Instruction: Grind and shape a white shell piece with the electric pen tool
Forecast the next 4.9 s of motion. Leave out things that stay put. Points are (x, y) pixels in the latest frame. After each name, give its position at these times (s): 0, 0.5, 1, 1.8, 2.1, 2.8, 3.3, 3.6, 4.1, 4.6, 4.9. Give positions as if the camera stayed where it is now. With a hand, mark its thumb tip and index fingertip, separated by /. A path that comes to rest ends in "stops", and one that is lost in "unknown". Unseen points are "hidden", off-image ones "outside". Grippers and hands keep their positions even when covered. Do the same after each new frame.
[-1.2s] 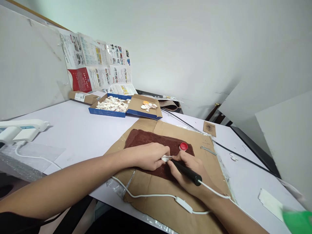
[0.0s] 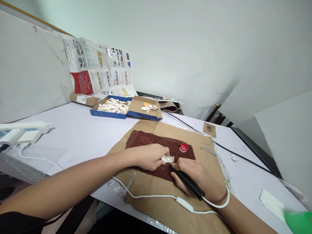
black electric pen tool with white cord: (189, 182) (188, 170) (182, 180) (192, 164) (192, 167) (193, 167) (193, 165) (193, 164) (189, 175) (190, 164) (186, 180)
right hand: (175, 170)/(175, 175) (172, 161)/(180, 168) (170, 168)/(175, 173) (175, 161)/(177, 158) (177, 162)/(177, 161) (177, 161)/(178, 163) (177, 157)/(181, 163) (177, 158)/(182, 163) (175, 167)/(182, 172) (174, 156)/(183, 163) (174, 169)/(180, 176)

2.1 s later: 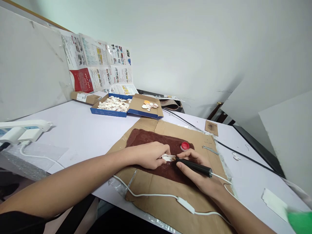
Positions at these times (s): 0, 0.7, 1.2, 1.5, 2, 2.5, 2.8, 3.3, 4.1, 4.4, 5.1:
black electric pen tool with white cord: (194, 166) (195, 166) (194, 164) (194, 163) (190, 174) (191, 163) (188, 179) (192, 176) (192, 171) (191, 172) (182, 182)
right hand: (178, 161)/(178, 160) (178, 160)/(179, 161) (178, 156)/(182, 162) (179, 157)/(183, 162) (176, 166)/(183, 171) (175, 155)/(184, 162) (175, 168)/(181, 175) (176, 166)/(182, 172) (177, 164)/(184, 169) (177, 163)/(183, 168) (173, 169)/(174, 175)

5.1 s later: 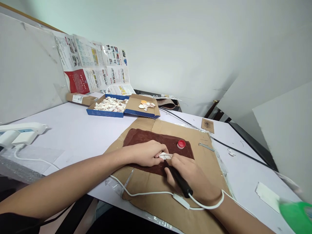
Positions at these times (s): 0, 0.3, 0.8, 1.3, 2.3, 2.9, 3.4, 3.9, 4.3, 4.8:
black electric pen tool with white cord: (178, 179) (183, 162) (178, 179) (189, 167) (190, 164) (188, 169) (182, 177) (182, 179) (178, 179) (181, 180)
right hand: (169, 166)/(171, 172) (168, 155)/(175, 161) (168, 165)/(170, 170) (174, 159)/(182, 164) (175, 157)/(178, 161) (173, 159)/(179, 165) (169, 165)/(174, 170) (169, 166)/(174, 172) stops

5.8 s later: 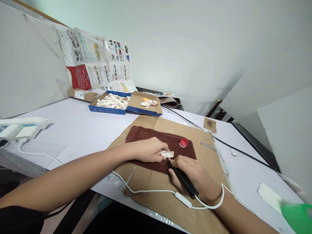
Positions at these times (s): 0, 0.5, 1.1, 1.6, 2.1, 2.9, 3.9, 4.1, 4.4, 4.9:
black electric pen tool with white cord: (184, 180) (184, 179) (186, 172) (180, 166) (177, 171) (191, 157) (193, 159) (193, 155) (194, 153) (193, 159)
right hand: (172, 167)/(175, 172) (172, 167)/(176, 173) (172, 160)/(178, 165) (169, 157)/(175, 163) (167, 160)/(171, 165) (176, 151)/(181, 158) (176, 152)/(181, 159) (178, 149)/(183, 156) (177, 148)/(184, 154) (177, 152)/(182, 159)

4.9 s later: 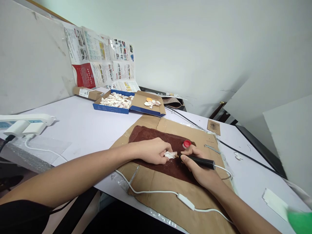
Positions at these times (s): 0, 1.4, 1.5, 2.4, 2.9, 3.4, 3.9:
black electric pen tool with white cord: (197, 161) (178, 179) (179, 179) (179, 180) (178, 177) (180, 173) (189, 160)
right hand: (181, 154)/(185, 161) (172, 165)/(169, 168) (172, 165)/(170, 167) (174, 165)/(171, 169) (171, 163)/(171, 167) (171, 159)/(173, 167) (173, 151)/(178, 159)

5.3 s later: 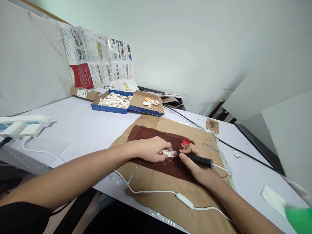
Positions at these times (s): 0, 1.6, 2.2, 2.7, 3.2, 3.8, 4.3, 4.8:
black electric pen tool with white cord: (196, 160) (214, 146) (212, 145) (211, 145) (211, 145) (210, 145) (213, 146) (213, 146)
white shell piece: (170, 153) (187, 138) stops
left hand: (164, 156)/(168, 157) (180, 137)/(184, 140) (180, 137)/(187, 140) (181, 136)/(187, 140) unknown
right hand: (178, 152)/(182, 158) (199, 137)/(199, 143) (196, 136)/(197, 142) (196, 136)/(196, 141) (196, 136)/(196, 142) (196, 137)/(196, 142) (198, 137)/(198, 144) (199, 138)/(200, 146)

